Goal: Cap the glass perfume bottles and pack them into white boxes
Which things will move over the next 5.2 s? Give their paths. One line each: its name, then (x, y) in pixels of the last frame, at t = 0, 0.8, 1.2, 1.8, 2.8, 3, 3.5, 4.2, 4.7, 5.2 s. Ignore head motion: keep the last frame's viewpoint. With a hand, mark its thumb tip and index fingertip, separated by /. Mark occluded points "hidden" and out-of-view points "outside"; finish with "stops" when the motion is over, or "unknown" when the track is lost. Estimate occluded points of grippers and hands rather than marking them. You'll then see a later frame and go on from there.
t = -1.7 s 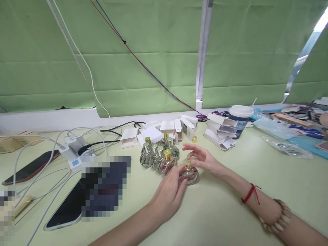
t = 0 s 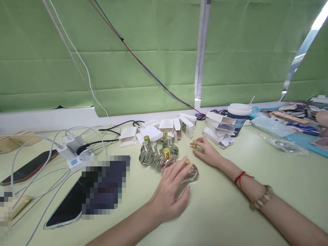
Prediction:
gold bottle cap: (194, 146) (194, 146) (194, 146) (193, 142) (189, 146) (190, 148) (190, 153) (190, 154) (189, 155) (188, 160)
left hand: (186, 185)/(193, 165) (185, 188)/(192, 167) (186, 189)/(193, 167) (186, 189)/(193, 166) (185, 189)/(194, 167) (185, 187)/(194, 170) (186, 187)/(194, 167) (185, 186)/(193, 167) (185, 186)/(194, 168) (184, 183)/(194, 175)
right hand: (194, 150)/(191, 145) (194, 151)/(191, 146) (194, 151)/(191, 146) (194, 146)/(191, 146) (191, 147)/(192, 141) (191, 149)/(188, 143) (192, 153)/(190, 147) (192, 153)/(190, 148) (191, 155)/(189, 149) (189, 164)/(189, 160)

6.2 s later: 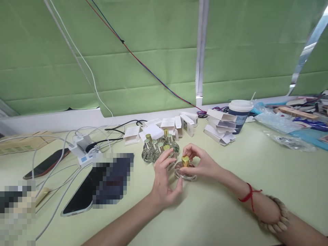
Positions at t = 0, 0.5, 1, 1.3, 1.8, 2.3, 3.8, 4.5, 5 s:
gold bottle cap: (186, 161) (190, 146) (193, 143) (191, 143) (190, 148) (189, 150) (193, 144) (188, 144) (192, 138)
pinkish glass perfume bottle: (186, 171) (190, 156) (192, 152) (190, 153) (190, 158) (189, 160) (192, 154) (190, 154) (192, 146)
pink perfume bottle with gold cap: (167, 152) (167, 152) (171, 162) (176, 166) (179, 167) (180, 173) (187, 191) (191, 191) (193, 175)
greenish perfume bottle with silver cap: (159, 154) (160, 154) (162, 155) (166, 156) (170, 160) (171, 163) (178, 179) (183, 176) (187, 162)
greenish perfume bottle with silver cap: (154, 154) (154, 151) (156, 152) (160, 153) (163, 156) (165, 158) (179, 165) (184, 163) (187, 152)
clear perfume bottle with gold cap: (149, 145) (148, 146) (151, 146) (157, 145) (161, 145) (166, 142) (167, 145) stops
left hand: (178, 175)/(176, 161) (158, 149)/(143, 141) (163, 152)/(151, 145) (169, 158)/(156, 147) (175, 167)/(159, 146) (177, 170)/(163, 145) (180, 197)/(178, 151) (185, 196)/(178, 150) (185, 176)/(178, 151)
right hand: (182, 171)/(184, 158) (185, 152)/(185, 147) (183, 157)/(188, 140) (181, 170)/(188, 137) (181, 171)/(184, 142) (183, 179)/(181, 149) (190, 149)/(186, 144) (188, 168)/(186, 138) (184, 171)/(186, 137)

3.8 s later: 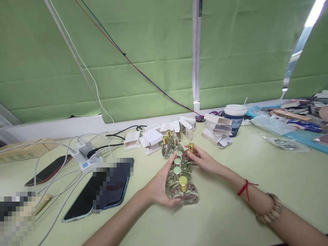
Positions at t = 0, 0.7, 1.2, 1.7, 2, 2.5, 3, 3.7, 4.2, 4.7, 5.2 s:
gold bottle cap: (191, 147) (186, 147) (190, 141) (195, 137) (200, 132) (203, 126) stops
pinkish glass perfume bottle: (191, 157) (188, 157) (190, 149) (194, 145) (199, 140) (203, 134) stops
pink perfume bottle with gold cap: (184, 192) (188, 191) (190, 177) (189, 168) (192, 160) (196, 160) (196, 156) (194, 151) (192, 146) stops
greenish perfume bottle with silver cap: (177, 181) (182, 178) (185, 165) (187, 156) (190, 151) (192, 145) (192, 145) hidden hidden hidden hidden
greenish perfume bottle with silver cap: (177, 167) (182, 166) (185, 155) (189, 150) (194, 144) (196, 140) (196, 140) hidden hidden hidden hidden
clear perfume bottle with gold cap: (166, 149) (166, 149) (166, 149) (166, 149) (166, 149) (166, 149) (166, 149) (166, 149) (166, 149) (170, 140) (170, 140)
greenish perfume bottle with silver cap: (175, 143) (175, 143) (175, 143) (175, 143) (175, 143) (175, 143) (175, 143) (175, 143) (175, 143) (176, 147) (172, 152)
left hand: (179, 200)/(176, 154) (184, 198)/(176, 153) (184, 179)/(177, 155) (182, 173)/(175, 153) (173, 167)/(173, 153) (172, 167)/(173, 158) (171, 167)/(173, 160) (171, 168)/(174, 160) (172, 168)/(173, 157) (178, 140)/(170, 133) (175, 139)/(172, 145)
right hand: (188, 152)/(184, 148) (185, 170)/(184, 142) (183, 174)/(184, 141) (184, 163)/(188, 142) (188, 152)/(196, 134) (194, 149)/(201, 142) (196, 164)/(198, 149) (192, 155)/(193, 138) (190, 150)/(196, 134) stops

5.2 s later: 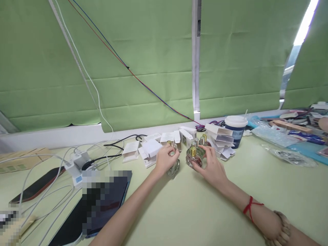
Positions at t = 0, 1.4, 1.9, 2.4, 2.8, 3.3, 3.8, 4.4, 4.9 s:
clear perfume bottle with gold cap: (172, 153) (175, 157) (180, 173) (188, 173) stops
greenish perfume bottle with silver cap: (174, 167) (191, 168) (191, 166) (193, 164) (192, 165) (192, 165) (192, 165) hidden hidden
plain white cardboard box insert: (219, 131) (219, 131) (219, 131) (219, 131) (219, 131) (210, 130) (157, 182) (176, 202) (169, 196)
left hand: (176, 151)/(173, 158) (179, 157)/(178, 152) (181, 175)/(182, 171) (189, 177)/(185, 155) (186, 161)/(180, 141) (184, 154)/(182, 144) (154, 167)/(146, 154) (162, 186)/(159, 174) (155, 189)/(156, 178)
right hand: (195, 161)/(199, 147) (190, 170)/(194, 156) (189, 166)/(193, 154) (196, 165)/(194, 150) (218, 144)/(216, 139) (211, 148)/(210, 134) (181, 221)/(166, 215) (174, 201)/(179, 167) (180, 193)/(177, 174)

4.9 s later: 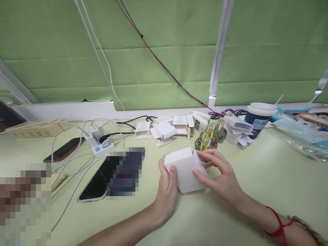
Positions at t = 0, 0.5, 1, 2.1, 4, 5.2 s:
plain white cardboard box insert: (186, 171) (184, 173) (191, 179) (183, 177) (191, 133) (194, 132)
white perfume box with pink picture: (190, 124) (190, 124) (190, 124) (189, 122) hidden (149, 164)
left hand: (171, 163)/(169, 155) (175, 165)/(162, 150) (180, 169)/(177, 157) (179, 113)/(180, 113) unknown
right hand: (196, 170)/(194, 153) (194, 172)/(194, 153) (190, 179)/(190, 157) (186, 197)/(183, 152) (193, 143)/(195, 137) (205, 136)/(205, 136)

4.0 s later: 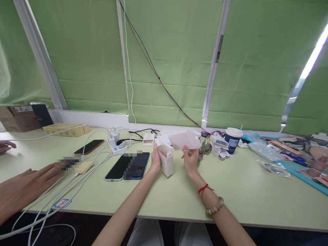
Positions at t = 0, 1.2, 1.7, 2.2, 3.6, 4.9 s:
plain white cardboard box insert: (184, 140) (186, 139) (172, 149) (187, 140) (177, 145) (175, 150)
white perfume box with pink picture: hidden (157, 158) (163, 159) (170, 161) (173, 160) (174, 161)
right hand: (185, 145)/(187, 144) (192, 142)/(193, 144) (178, 149)/(176, 146) (193, 139)/(186, 140) (178, 149)/(180, 144) (181, 151)/(181, 147)

